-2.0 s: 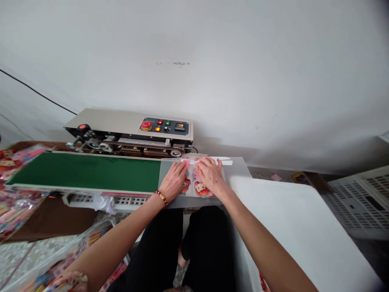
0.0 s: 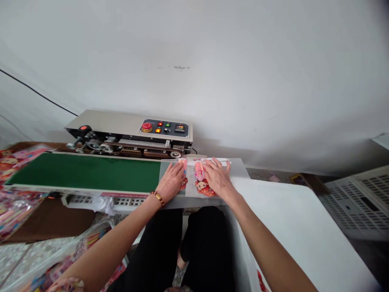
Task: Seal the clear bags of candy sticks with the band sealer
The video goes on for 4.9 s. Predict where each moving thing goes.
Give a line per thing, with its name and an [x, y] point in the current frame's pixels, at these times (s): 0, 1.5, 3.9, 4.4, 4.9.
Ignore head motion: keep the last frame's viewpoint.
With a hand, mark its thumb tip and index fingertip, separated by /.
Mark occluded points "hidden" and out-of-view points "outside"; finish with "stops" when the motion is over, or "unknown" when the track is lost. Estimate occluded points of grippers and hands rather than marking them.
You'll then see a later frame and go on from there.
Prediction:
clear bag of candy sticks: [200, 177] [106, 169] hidden hidden hidden
right hand: [206, 169]/[201, 166] [205, 177]/[201, 168] outside unknown

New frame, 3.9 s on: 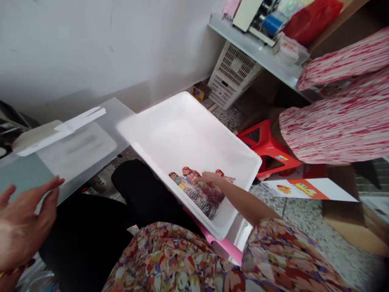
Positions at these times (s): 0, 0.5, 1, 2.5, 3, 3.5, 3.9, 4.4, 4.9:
bunch of candy stick bags: [207, 193] [206, 188] [206, 181] [73, 152] [73, 155] [76, 156] [80, 152] [75, 156] [78, 153]
clear bag of candy sticks: hidden hidden hidden hidden hidden hidden [43, 166] [8, 190] outside
clear bag of candy sticks: hidden hidden hidden hidden hidden hidden hidden [36, 166] [23, 173]

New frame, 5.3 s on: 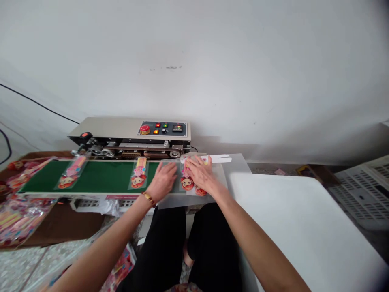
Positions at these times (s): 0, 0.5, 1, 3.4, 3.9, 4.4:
bunch of candy stick bags: [198, 178] [193, 177] [187, 176] hidden hidden hidden
clear bag of candy sticks: [187, 176] [166, 174] [114, 173] hidden hidden hidden
left hand: [172, 175]/[177, 168] [164, 174]/[169, 167] [182, 175]/[185, 167] unknown

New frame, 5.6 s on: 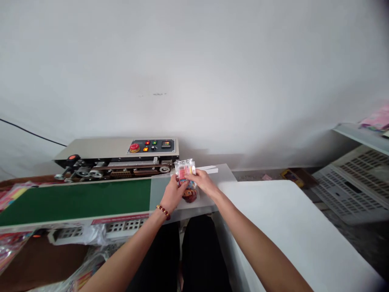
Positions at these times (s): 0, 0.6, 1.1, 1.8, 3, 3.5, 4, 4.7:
bunch of candy stick bags: [187, 180] [187, 187] [192, 187] [190, 189] [192, 188] stops
clear bag of candy sticks: hidden hidden [178, 188] [117, 192] hidden hidden hidden hidden
clear bag of candy sticks: hidden hidden hidden hidden [181, 190] [169, 188] [119, 192] [119, 192]
left hand: [187, 182]/[182, 176] [179, 190]/[181, 182] [178, 191]/[182, 181] [180, 185]/[184, 178] [176, 184]/[180, 179] [167, 191]/[170, 181] [177, 189]/[182, 179] [172, 188]/[175, 180]
right hand: [185, 175]/[188, 177] [191, 179]/[191, 174] [193, 182]/[188, 177] [186, 185]/[182, 180] [184, 187]/[179, 181] [196, 183]/[191, 177] [185, 184]/[181, 178] [192, 185]/[189, 181]

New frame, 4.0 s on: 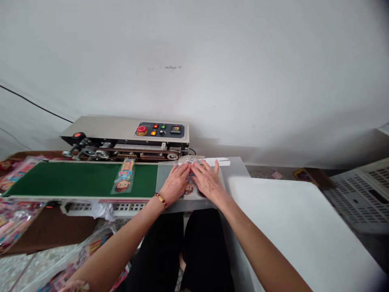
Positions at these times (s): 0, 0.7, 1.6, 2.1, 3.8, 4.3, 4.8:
bunch of candy stick bags: [201, 179] [202, 180] [200, 178] [188, 179] hidden hidden hidden
clear bag of candy sticks: [188, 179] [181, 177] [98, 175] [98, 175] hidden hidden hidden
clear bag of candy sticks: hidden hidden [184, 178] [138, 175] hidden hidden hidden
left hand: [184, 179]/[191, 169] [179, 177]/[183, 169] [183, 180]/[187, 170] [174, 177]/[179, 169] [193, 210]/[199, 200] [197, 214]/[202, 205] [215, 228]/[224, 219]
right hand: [194, 175]/[190, 168] [201, 177]/[198, 172] [204, 177]/[198, 169] [191, 174]/[186, 168] outside outside outside

